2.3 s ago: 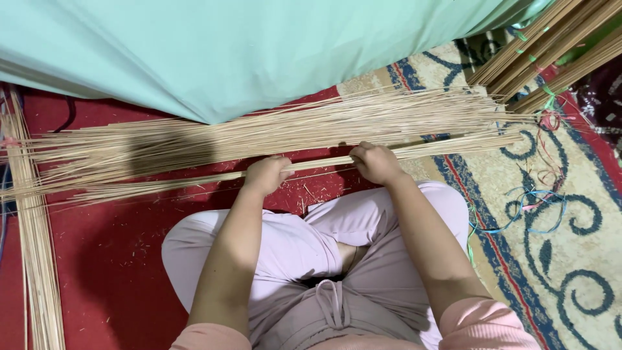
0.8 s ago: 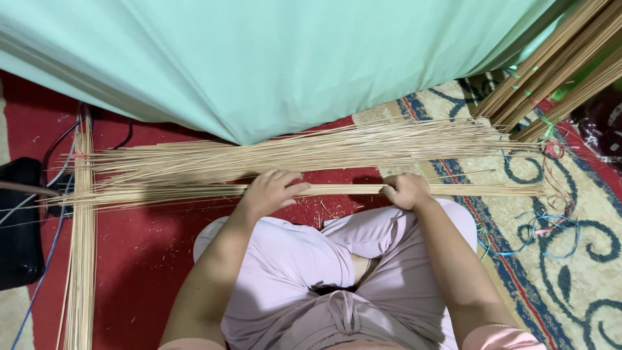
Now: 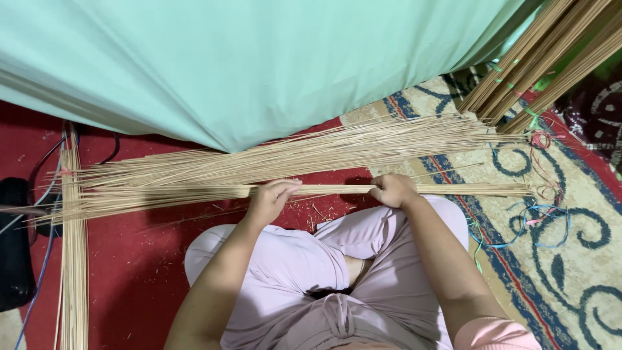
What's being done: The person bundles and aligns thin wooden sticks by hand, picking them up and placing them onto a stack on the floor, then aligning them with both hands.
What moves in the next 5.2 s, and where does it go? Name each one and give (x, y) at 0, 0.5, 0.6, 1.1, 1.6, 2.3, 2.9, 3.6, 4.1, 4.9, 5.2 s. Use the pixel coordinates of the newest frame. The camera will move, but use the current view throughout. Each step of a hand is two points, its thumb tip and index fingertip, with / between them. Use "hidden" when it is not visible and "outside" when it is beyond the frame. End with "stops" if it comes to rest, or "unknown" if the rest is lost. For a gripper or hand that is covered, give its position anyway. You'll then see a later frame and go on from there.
left hand: (294, 189)/(299, 189) (306, 206)/(299, 196) (301, 203)/(292, 199) (294, 202)/(294, 193) (295, 202)/(295, 199) (293, 203)/(295, 195) stops
right hand: (371, 191)/(372, 190) (369, 196)/(370, 191) (366, 198)/(369, 189) (368, 190)/(363, 184) stops

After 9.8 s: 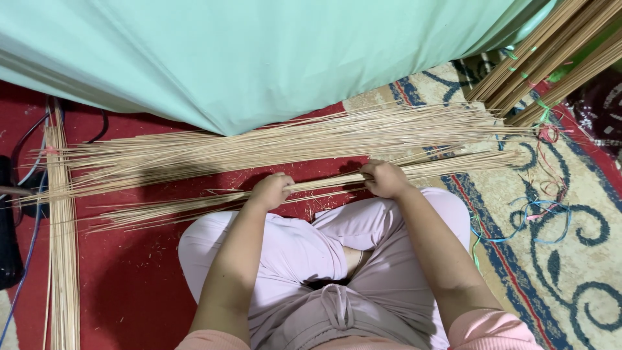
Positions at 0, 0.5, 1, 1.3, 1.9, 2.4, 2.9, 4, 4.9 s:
small bundle of thin wooden sticks: (309, 185) (312, 185) (310, 189) (306, 190) (302, 188) (302, 187) (282, 181) (271, 182) (271, 185)
left hand: (290, 192)/(293, 187) (293, 192)/(295, 189) (298, 196)/(295, 190) (301, 207)/(290, 180) (279, 192)/(282, 198) (301, 191)/(294, 186) (271, 190)/(259, 188) (259, 186)/(243, 190) (260, 190)/(249, 191)
right hand: (366, 183)/(361, 174) (363, 185)/(360, 175) (361, 192)/(360, 176) (355, 199)/(353, 171) (355, 183)/(356, 185) (350, 187)/(353, 179) (391, 180)/(396, 168) (530, 152)/(502, 139) (538, 149)/(530, 135)

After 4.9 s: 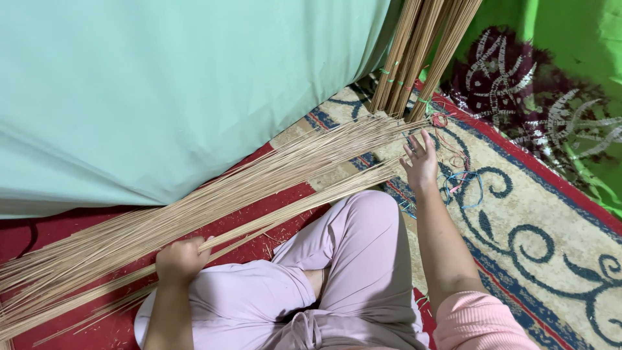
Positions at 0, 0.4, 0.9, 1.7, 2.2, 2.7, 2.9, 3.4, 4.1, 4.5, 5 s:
small bundle of thin wooden sticks: (220, 239) (215, 242) (207, 248) (197, 254) (200, 256) (215, 243) (219, 243) (227, 238) (226, 247) stops
left hand: (209, 247)/(199, 252) (206, 241)/(196, 251) (213, 243)/(203, 250) (216, 239)/(206, 244) (216, 239)/(207, 248) (226, 240)/(213, 242) (234, 243)/(217, 242) (239, 242)/(228, 241) (244, 242)/(235, 245) (244, 244)/(235, 239) (240, 240)/(238, 233)
right hand: (424, 138)/(416, 129) (403, 145)/(378, 146) (379, 148)/(352, 156) (352, 154)/(339, 160) (375, 152)/(345, 153) (296, 216)/(287, 195) (309, 213)/(307, 203) (325, 210)/(328, 197) (323, 209)/(325, 197) (316, 214)/(318, 201) (320, 202)/(315, 193)

